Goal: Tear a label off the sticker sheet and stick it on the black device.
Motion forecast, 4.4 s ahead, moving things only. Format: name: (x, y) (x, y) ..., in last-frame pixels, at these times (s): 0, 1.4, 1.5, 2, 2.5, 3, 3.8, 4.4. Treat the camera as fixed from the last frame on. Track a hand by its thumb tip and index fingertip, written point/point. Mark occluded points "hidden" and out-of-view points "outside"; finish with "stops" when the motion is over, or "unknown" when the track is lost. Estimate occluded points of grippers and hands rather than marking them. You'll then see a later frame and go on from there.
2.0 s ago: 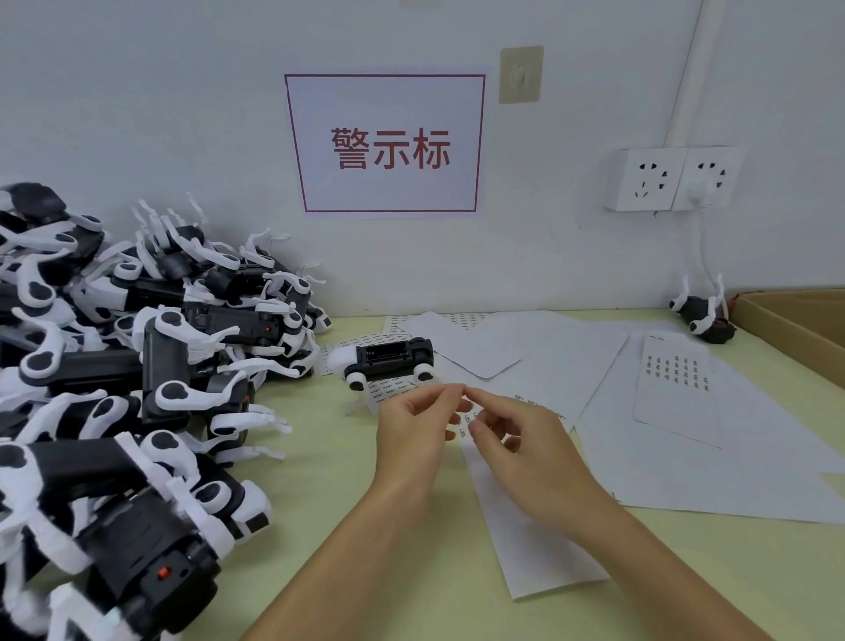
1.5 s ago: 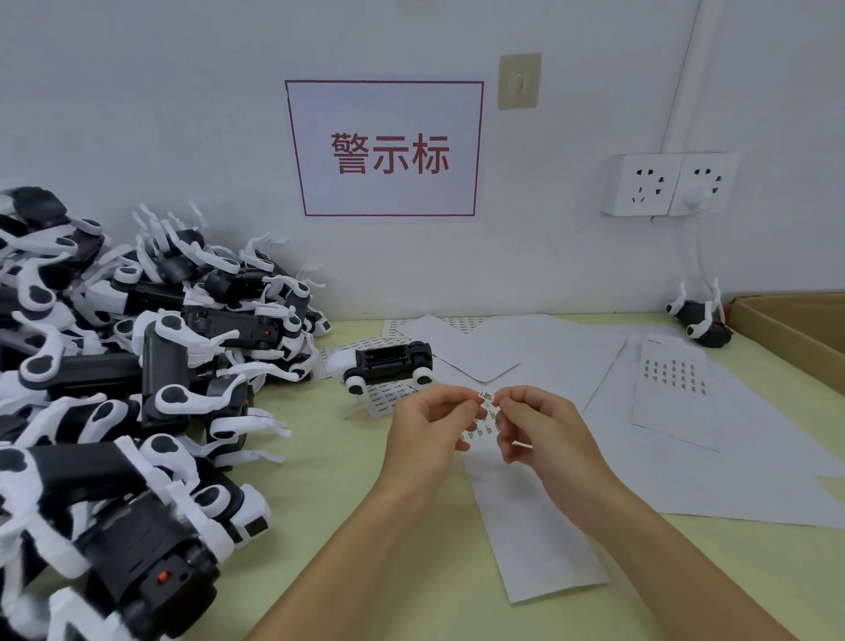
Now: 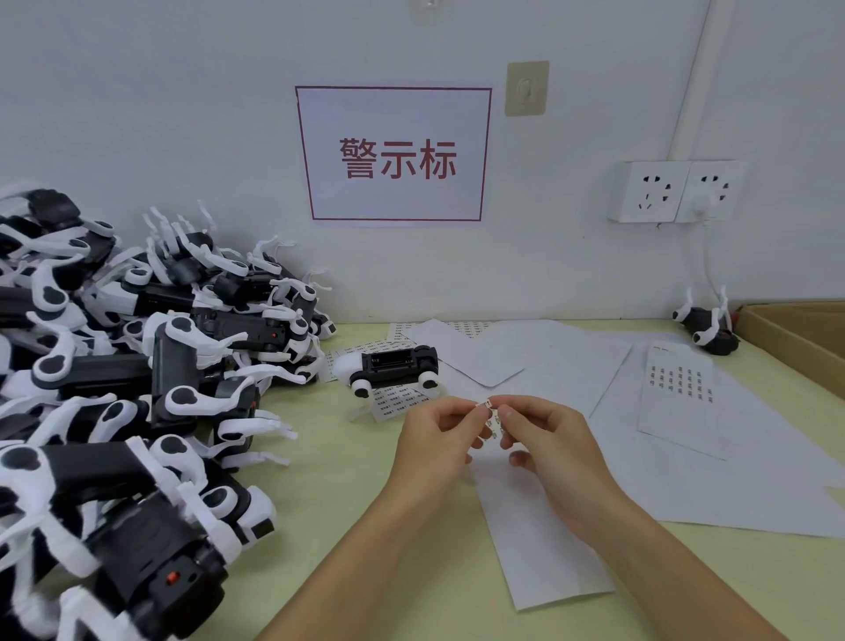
black device with white legs: (391, 367) (397, 367) (396, 366) (412, 379) (448, 414) (450, 415) stops
small white label: (488, 404) (507, 407) (507, 406) (505, 405) (504, 406) (486, 406) (470, 403) hidden
left hand: (483, 406)/(493, 413) (385, 390)/(387, 343) (383, 389)/(380, 350) (433, 384)/(420, 391) (473, 419)/(445, 356) (477, 422)/(459, 359) (476, 416)/(457, 358) (478, 420)/(464, 363)
right hand: (499, 410)/(486, 404) (516, 405)/(511, 414) (515, 405)/(510, 416) (512, 403)/(507, 412) (509, 404)/(507, 412) (492, 405)/(490, 408) (480, 394)/(471, 405) (482, 394)/(470, 399)

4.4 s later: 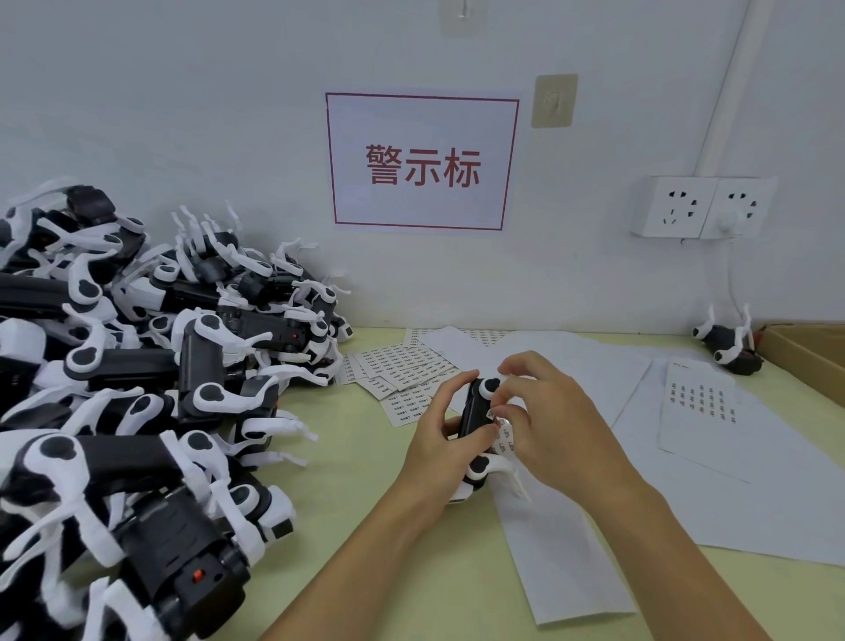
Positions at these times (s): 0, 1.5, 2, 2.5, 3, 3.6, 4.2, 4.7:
left hand: (499, 430)/(485, 372) (500, 428)/(487, 372) (502, 416)/(489, 372) (496, 416)/(488, 373) (497, 418)/(489, 373) (496, 416)/(488, 374) (488, 413)/(477, 372) (482, 411)/(471, 371)
right hand: (503, 404)/(491, 408) (509, 411)/(498, 411) (508, 413)/(497, 410) (506, 415)/(500, 414) (504, 413)/(497, 412) (501, 410)/(498, 408) (520, 411)/(483, 398) (522, 418)/(481, 407)

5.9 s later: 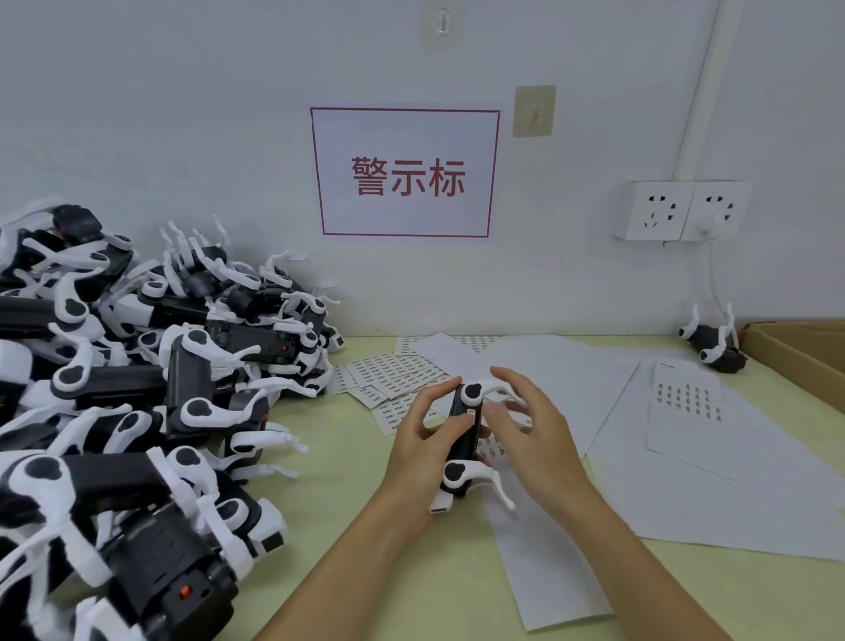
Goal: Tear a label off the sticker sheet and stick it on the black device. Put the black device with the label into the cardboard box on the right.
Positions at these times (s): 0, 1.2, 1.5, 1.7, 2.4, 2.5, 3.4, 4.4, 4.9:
black device with white legs: (463, 434) (482, 424) (495, 397) (474, 392) (500, 412) (522, 410) outside outside (807, 427)
small white label: hidden (498, 410) (518, 391) (494, 387) hidden hidden hidden hidden hidden
left hand: (474, 418)/(467, 379) (462, 408)/(464, 384) (480, 408)/(438, 388) (441, 391)/(425, 389) (459, 386)/(456, 361) (483, 382)/(482, 363) (829, 435)/(812, 424) (828, 439)/(814, 418) outside/(808, 468)
right hand: (487, 403)/(485, 369) (518, 378)/(501, 376) (546, 372)/(536, 374) (523, 379)/(523, 381) (510, 411)/(499, 416) (535, 409)/(525, 422) outside outside (802, 433)/(831, 445)

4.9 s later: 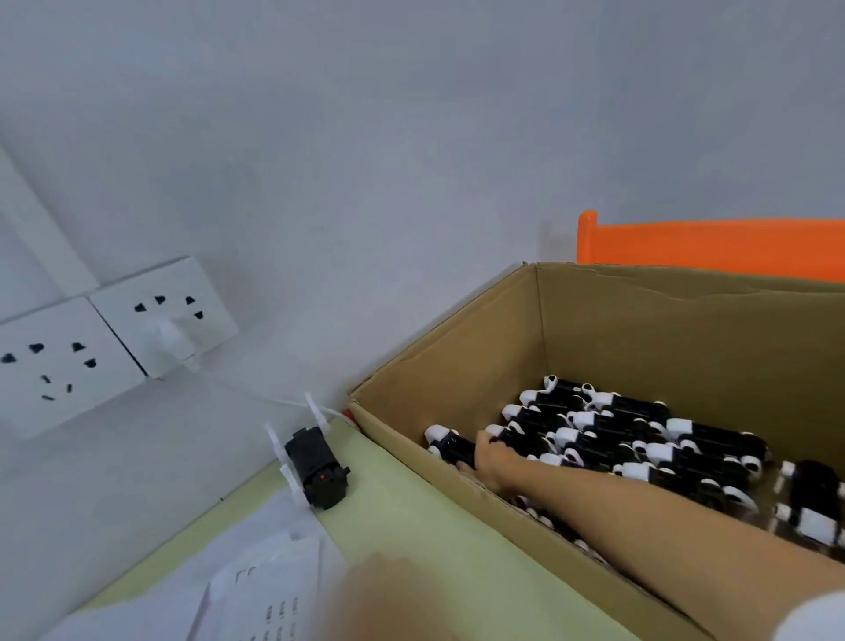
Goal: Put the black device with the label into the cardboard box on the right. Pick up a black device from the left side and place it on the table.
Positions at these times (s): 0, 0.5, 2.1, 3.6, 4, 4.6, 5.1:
black device with white legs: (458, 449) (467, 471) hidden hidden hidden hidden hidden
left hand: outside outside/(432, 631) outside unknown
right hand: (456, 463)/(482, 452) (463, 464)/(472, 478) outside unknown

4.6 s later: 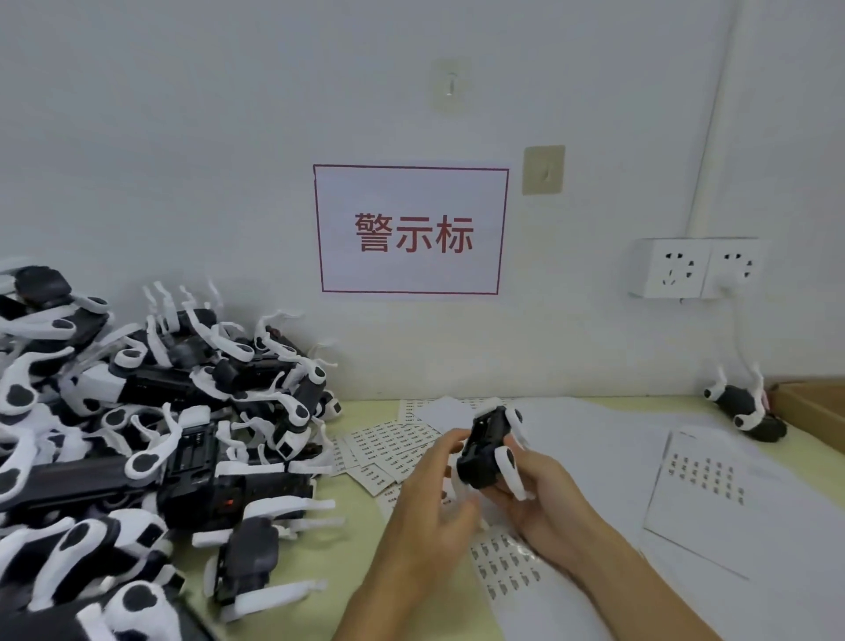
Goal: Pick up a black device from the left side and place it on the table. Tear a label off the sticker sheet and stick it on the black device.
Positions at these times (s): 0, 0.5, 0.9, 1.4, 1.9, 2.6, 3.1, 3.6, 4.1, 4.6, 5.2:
long white sticker sheet: (539, 611) (539, 611) (539, 611) (527, 639) (547, 608) (543, 635) outside outside outside outside outside
black device with white legs: (486, 447) (428, 418) (405, 437) stops
left hand: (475, 486)/(480, 433) (441, 450)/(424, 410) (436, 467)/(428, 437) (502, 505)/(514, 475) (529, 504)/(476, 479) (505, 516)/(508, 501) (515, 523)/(515, 503) (521, 533)/(514, 507) (541, 549)/(547, 542) (531, 547)/(539, 550) (540, 550)/(547, 548)
right hand: (497, 444)/(474, 432) (502, 422)/(479, 436) (533, 425)/(511, 419) (502, 566)/(511, 498) (523, 533)/(556, 465) (537, 550)/(524, 558) (551, 554)/(536, 555) (553, 557)/(544, 563) (547, 550)/(547, 576) (547, 557)/(553, 598) (547, 552)/(541, 590)

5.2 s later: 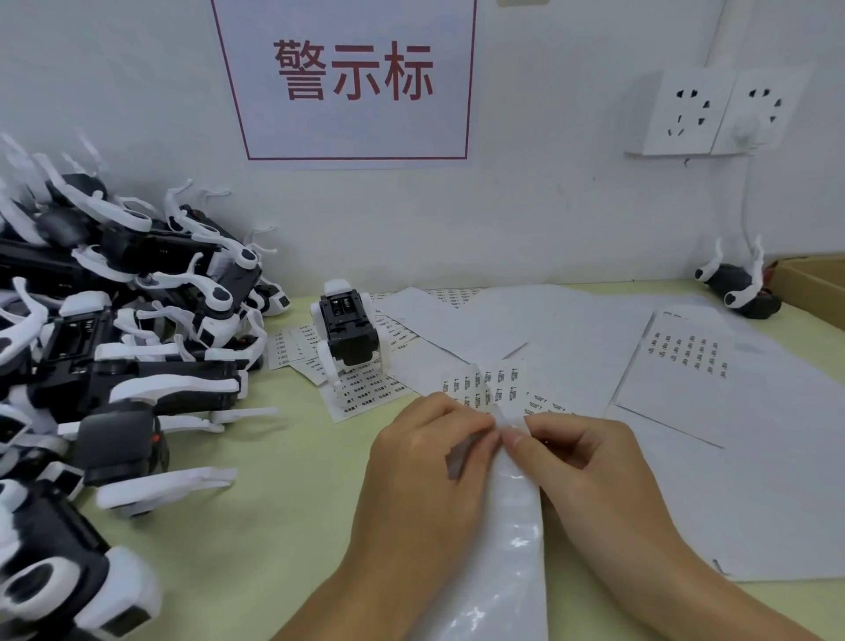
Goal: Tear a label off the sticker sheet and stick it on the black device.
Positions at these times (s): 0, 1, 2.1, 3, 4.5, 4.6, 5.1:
long white sticker sheet: (506, 526) (507, 511) (506, 494) (521, 529) (504, 526) (505, 526) (517, 526)
left hand: (491, 427)/(501, 425) (484, 413)/(476, 376) (473, 391)/(500, 430) (496, 431)/(504, 435) (479, 416)/(493, 432) (478, 413)/(492, 429) (441, 391)/(452, 402)
right hand: (499, 428)/(488, 467) (514, 425)/(489, 434) (507, 424)/(488, 405) (498, 426)/(529, 460) (499, 435)/(517, 468) (501, 434)/(504, 429) (517, 421)/(533, 372)

